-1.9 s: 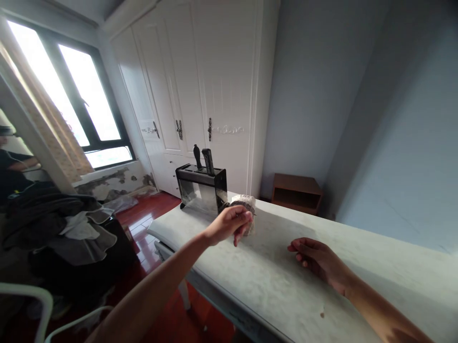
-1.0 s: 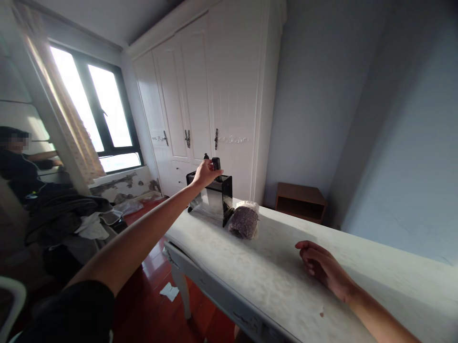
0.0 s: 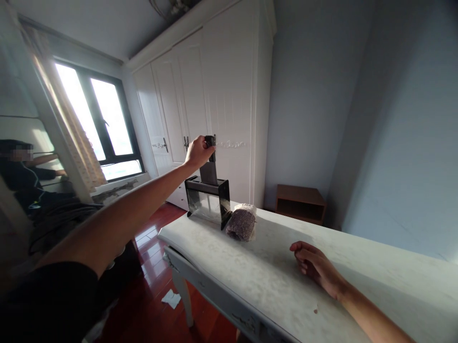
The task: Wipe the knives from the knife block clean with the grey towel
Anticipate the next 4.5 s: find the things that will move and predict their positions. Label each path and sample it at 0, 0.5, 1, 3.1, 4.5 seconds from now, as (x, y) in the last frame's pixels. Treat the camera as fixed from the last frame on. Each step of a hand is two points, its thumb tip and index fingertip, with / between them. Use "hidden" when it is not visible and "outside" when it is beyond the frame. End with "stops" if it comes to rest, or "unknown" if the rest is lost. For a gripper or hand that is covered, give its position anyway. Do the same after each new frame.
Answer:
black-handled cleaver: (210, 166) (206, 149) (233, 205) (237, 218) (302, 223)
grey towel: (241, 222) (241, 222) (241, 222) hidden (326, 252)
left hand: (214, 149)/(211, 145) (213, 119)/(208, 113) (239, 168)/(232, 163) (204, 219)/(203, 229) (301, 250)/(293, 247)

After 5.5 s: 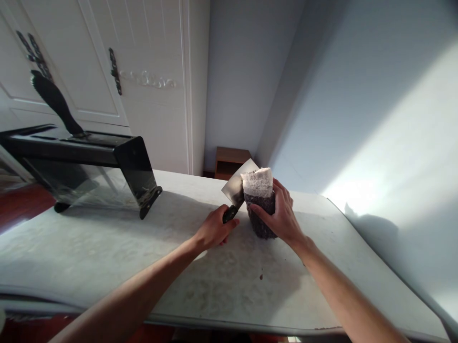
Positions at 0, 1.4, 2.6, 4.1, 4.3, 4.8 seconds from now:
black-handled cleaver: (235, 191) (232, 189) (234, 188) (236, 191) (236, 190) (244, 205)
grey towel: (260, 202) (265, 190) (270, 203) (270, 203) (272, 201) (296, 203)
left hand: (240, 219)/(233, 219) (230, 223)/(231, 220) (231, 222)/(232, 219) (233, 227)/(232, 228) (235, 228)/(233, 228) (236, 232)/(233, 232)
right hand: (253, 206)/(267, 180) (255, 208)/(238, 198) (241, 210)/(230, 205) (241, 217)/(231, 203) (249, 213)/(234, 200) (278, 191)/(268, 178)

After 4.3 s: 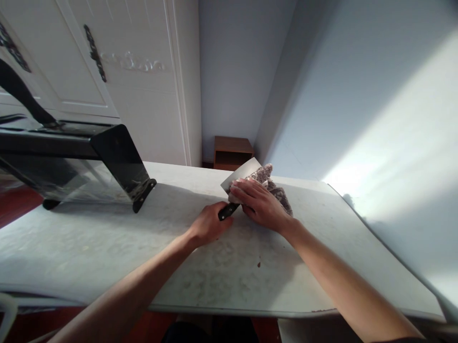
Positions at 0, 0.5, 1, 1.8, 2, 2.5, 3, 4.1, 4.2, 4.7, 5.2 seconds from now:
black-handled cleaver: (232, 180) (240, 195) (248, 202) (242, 194) (239, 193) (238, 184) (233, 188) (242, 190) (241, 182) (231, 170) (241, 187)
grey towel: (270, 190) (295, 190) (294, 191) (295, 196) (293, 188) (285, 186) (258, 205) (289, 202) (285, 200) (277, 195) (268, 210)
left hand: (231, 218)/(230, 218) (233, 223)/(230, 222) (234, 230)/(233, 228) (234, 221)/(230, 222) (235, 220)/(229, 221) (234, 214)/(232, 213) (233, 217)/(234, 214) (234, 216)/(234, 216) (232, 212)/(230, 208) (219, 199)/(216, 192) (217, 201)/(215, 196)
right hand: (246, 203)/(230, 190) (276, 179)/(266, 166) (291, 170)/(290, 163) (286, 173)/(286, 176) (300, 169)/(300, 173) (298, 166)/(296, 172) (248, 189)/(245, 177) (279, 180)/(273, 166) (282, 178)/(280, 169) (282, 179)/(285, 182) (272, 176)/(264, 178)

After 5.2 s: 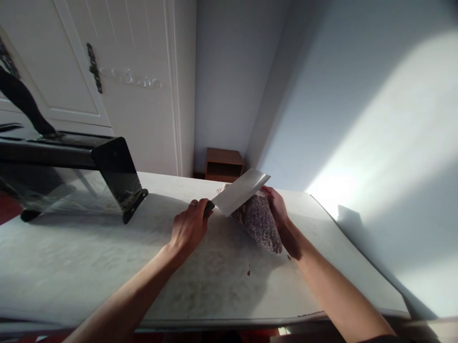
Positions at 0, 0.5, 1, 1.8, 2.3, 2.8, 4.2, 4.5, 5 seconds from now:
black-handled cleaver: (233, 197) (228, 196) (231, 196) (222, 192) (227, 200) (217, 212) (220, 213) (214, 219) (230, 213)
grey towel: (258, 219) (246, 229) (249, 231) (252, 224) (264, 201) (252, 207) (250, 206) (250, 206) (266, 211)
left hand: (210, 210)/(207, 206) (208, 209)/(205, 202) (212, 209)/(210, 204) (216, 210)/(207, 214) (222, 215)/(212, 223) (223, 223)/(220, 230) (218, 231)/(217, 229) stops
right hand: (261, 187)/(253, 189) (247, 196)/(236, 196) (245, 197)/(242, 197) (247, 193)/(245, 195) (282, 181)/(280, 182) (228, 228)/(218, 196) (235, 219)/(226, 197) (229, 226)/(215, 205) (249, 202)/(244, 182)

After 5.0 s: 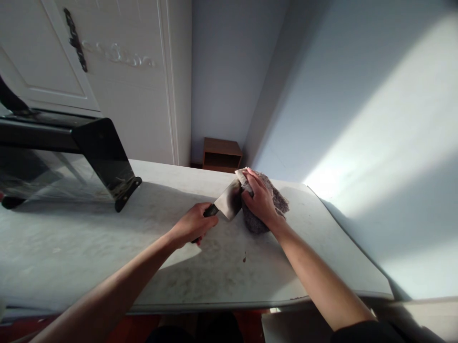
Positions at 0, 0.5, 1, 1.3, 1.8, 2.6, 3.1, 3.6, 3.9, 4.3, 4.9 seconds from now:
black-handled cleaver: (227, 202) (230, 201) (228, 193) (224, 182) (230, 179) (209, 174) (222, 182) (232, 184) (235, 188) (231, 183) (212, 177)
grey towel: (263, 200) (271, 203) (264, 200) (250, 222) (250, 218) (251, 232) (248, 229) (253, 233) (255, 235) (251, 233) (245, 222)
left hand: (216, 221)/(213, 221) (217, 221)/(213, 221) (216, 215)/(215, 215) (215, 210)/(212, 212) (215, 210)/(213, 212) (210, 197)/(204, 203) (207, 189)/(212, 209) (212, 194)/(214, 209) (213, 198)/(214, 211) (211, 192)/(213, 206) (202, 183)/(207, 204)
right hand: (246, 192)/(242, 172) (264, 186)/(262, 185) (268, 180)/(275, 170) (236, 199)/(227, 188) (225, 208)/(212, 199) (230, 201)/(226, 190) (234, 198)/(229, 198) unknown

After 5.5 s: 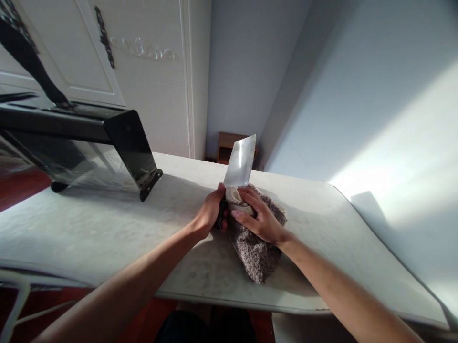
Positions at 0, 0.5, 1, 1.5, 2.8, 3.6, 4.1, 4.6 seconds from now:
black-handled cleaver: (236, 174) (243, 176) (240, 174) (241, 174) (237, 172) (250, 174) (260, 175) (275, 168)
grey towel: (256, 239) (257, 243) (258, 243) (259, 244) (257, 239) (250, 243) (250, 238) (257, 224)
left hand: (223, 181)/(226, 209) (221, 181)/(230, 214) (220, 181)/(228, 215) (220, 181)/(227, 217) (223, 186)/(223, 199) (238, 199)/(237, 190) (238, 202)/(236, 189) (238, 203)/(237, 199)
right hand: (234, 214)/(227, 196) (242, 215)/(227, 198) (243, 215)/(227, 202) (244, 215)/(230, 197) (243, 208)/(240, 194) (242, 202)/(236, 192) (245, 194)/(243, 189) (257, 188)/(258, 185)

